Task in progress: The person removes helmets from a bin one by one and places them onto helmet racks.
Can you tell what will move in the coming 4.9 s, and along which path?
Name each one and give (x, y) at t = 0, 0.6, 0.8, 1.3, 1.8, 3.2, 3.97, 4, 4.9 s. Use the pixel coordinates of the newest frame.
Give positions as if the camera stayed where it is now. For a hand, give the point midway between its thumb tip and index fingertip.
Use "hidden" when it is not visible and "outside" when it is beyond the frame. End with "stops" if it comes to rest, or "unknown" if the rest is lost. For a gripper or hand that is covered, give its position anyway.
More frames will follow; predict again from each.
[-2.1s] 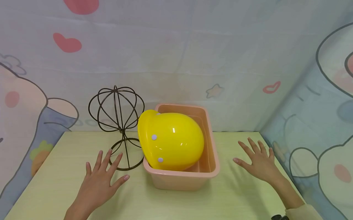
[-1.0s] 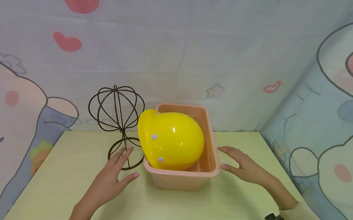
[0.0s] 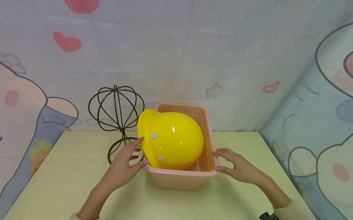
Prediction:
left hand: (147, 147) (147, 141) (147, 140) (147, 139) (147, 138) (146, 134) (151, 139) (151, 139) (153, 141)

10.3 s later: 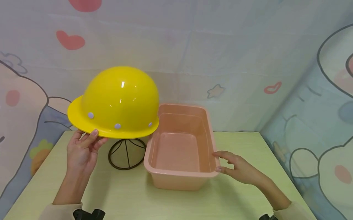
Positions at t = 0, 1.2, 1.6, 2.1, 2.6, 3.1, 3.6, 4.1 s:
left hand: (99, 125) (98, 129) (98, 130) (99, 131) (100, 134) (99, 134) (98, 135) (101, 140)

